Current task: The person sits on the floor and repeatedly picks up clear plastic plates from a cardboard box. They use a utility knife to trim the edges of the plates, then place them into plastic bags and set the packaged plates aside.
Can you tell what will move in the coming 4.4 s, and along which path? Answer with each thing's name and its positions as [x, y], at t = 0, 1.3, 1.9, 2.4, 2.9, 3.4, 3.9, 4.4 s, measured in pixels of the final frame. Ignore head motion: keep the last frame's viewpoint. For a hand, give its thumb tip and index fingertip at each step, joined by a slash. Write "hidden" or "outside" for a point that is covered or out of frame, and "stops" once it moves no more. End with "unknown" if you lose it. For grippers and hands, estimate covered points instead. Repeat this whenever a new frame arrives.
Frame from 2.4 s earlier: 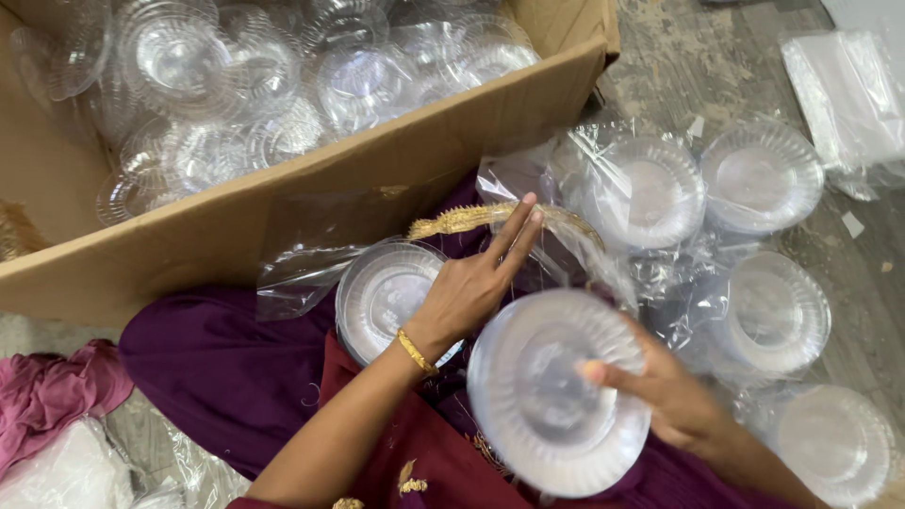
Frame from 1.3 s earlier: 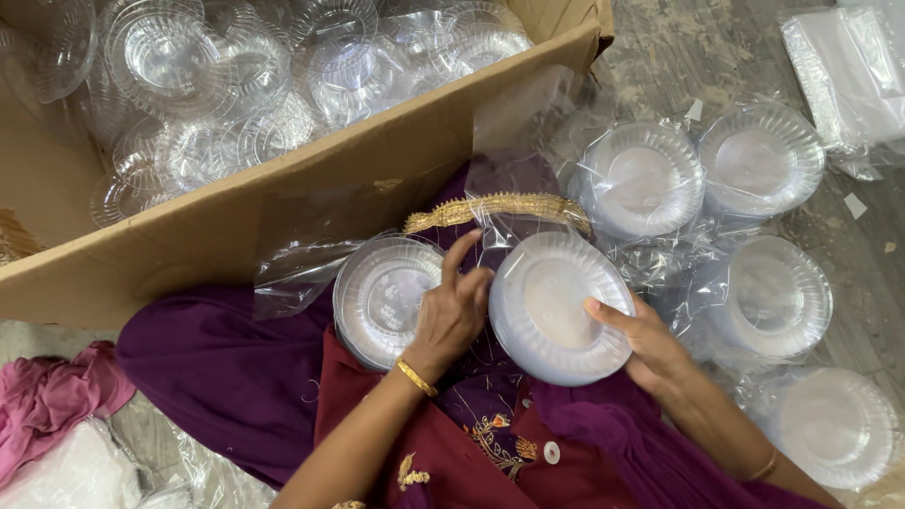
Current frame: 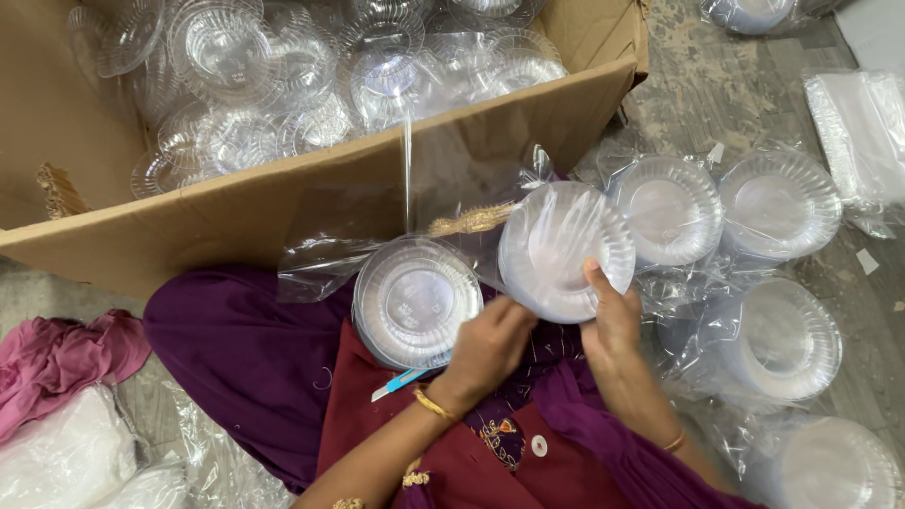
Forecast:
thick stack of clear plastic plates: [566, 252] [519, 274] [572, 242] [573, 226] [549, 222] [775, 186] [805, 193] [796, 199]
clear plastic bag: [495, 191] [520, 249] [563, 224] [568, 227] [541, 239] [769, 198] [800, 199] [797, 208]
left hand: [530, 325]/[531, 316] [642, 244]/[646, 238] [528, 302]/[551, 240] [522, 313]/[526, 309] [529, 346]/[526, 355] [682, 284]/[671, 281] [661, 388]/[664, 378] [594, 335]/[608, 331]
right hand: [591, 265]/[595, 254] [564, 275]/[578, 257] [612, 263]/[598, 250] [593, 264]/[582, 254] [582, 261]/[567, 245] [808, 212]/[787, 198] [828, 213]/[809, 205] [848, 221]/[814, 208]

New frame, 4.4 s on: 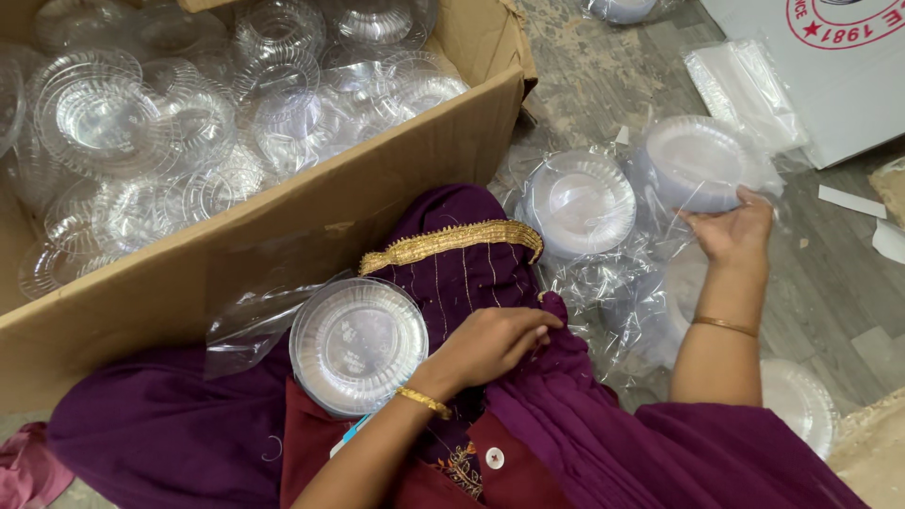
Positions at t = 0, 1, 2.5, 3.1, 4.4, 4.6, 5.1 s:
thick stack of clear plastic plates: [696, 165] [661, 167] stops
clear plastic bag: [699, 173] [659, 171] stops
thin stack of clear plastic plates: hidden hidden [377, 409] [339, 450] [356, 432] stops
clear plastic plate: hidden hidden hidden hidden [461, 324] [404, 409] hidden
left hand: [543, 332]/[556, 324] [315, 335]/[285, 315] [274, 360]/[317, 331] [276, 417]/[296, 363] [267, 368]/[333, 340] [326, 382]/[335, 334] [278, 377]/[333, 339]
right hand: [741, 176]/[713, 169] [731, 216]/[717, 209] [467, 262]/[452, 258] [479, 211]/[470, 200] [461, 228]/[444, 234] [415, 265]/[411, 237] [443, 265]/[430, 255]

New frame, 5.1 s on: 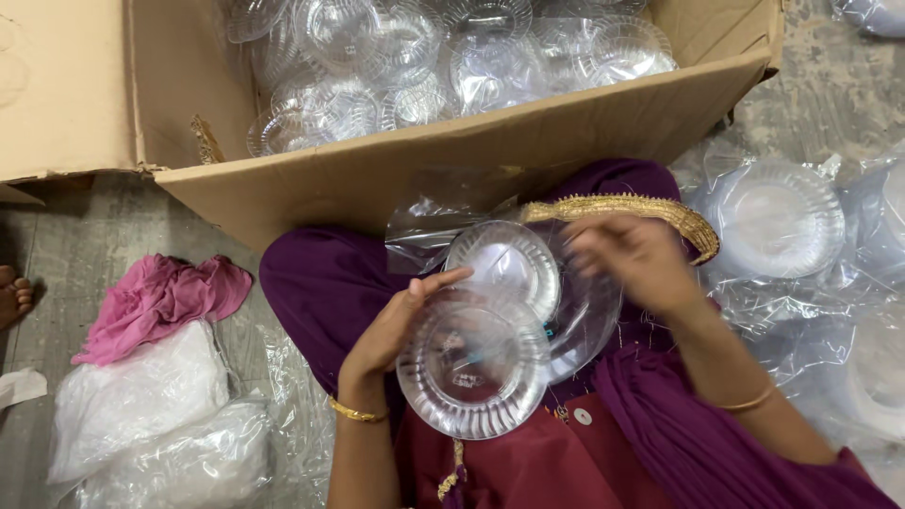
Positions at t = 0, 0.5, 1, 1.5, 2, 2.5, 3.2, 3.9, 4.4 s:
thin stack of clear plastic plates: [472, 363] [458, 370] [483, 357] [479, 361] [486, 357] [488, 356] [489, 355] [489, 356] [477, 356]
clear plastic plate: hidden [544, 238] [528, 329] hidden hidden hidden hidden hidden hidden
clear plastic plate: hidden hidden [542, 240] [621, 191] hidden hidden hidden hidden hidden
clear plastic plate: hidden hidden hidden [546, 236] [544, 237] [615, 192] hidden hidden hidden
clear plastic plate: hidden hidden hidden hidden hidden [575, 242] [625, 185] hidden hidden
clear plastic plate: hidden hidden hidden hidden hidden hidden [541, 241] [537, 241] [515, 337]
left hand: [423, 286]/[468, 273] [415, 330]/[448, 286] [449, 279]/[480, 254] [440, 299]/[474, 277] [441, 323]/[474, 264] [454, 282]/[485, 271] [454, 290]/[482, 271] [462, 304]/[475, 275] [450, 297]/[470, 275]
right hand: [592, 239]/[580, 226] [587, 207]/[591, 196] [580, 243]/[569, 237] [660, 171]/[665, 152] [566, 213]/[580, 179] [677, 164]/[662, 165] [677, 152]/[675, 145] [552, 223]/[561, 185] [561, 231]/[560, 210]

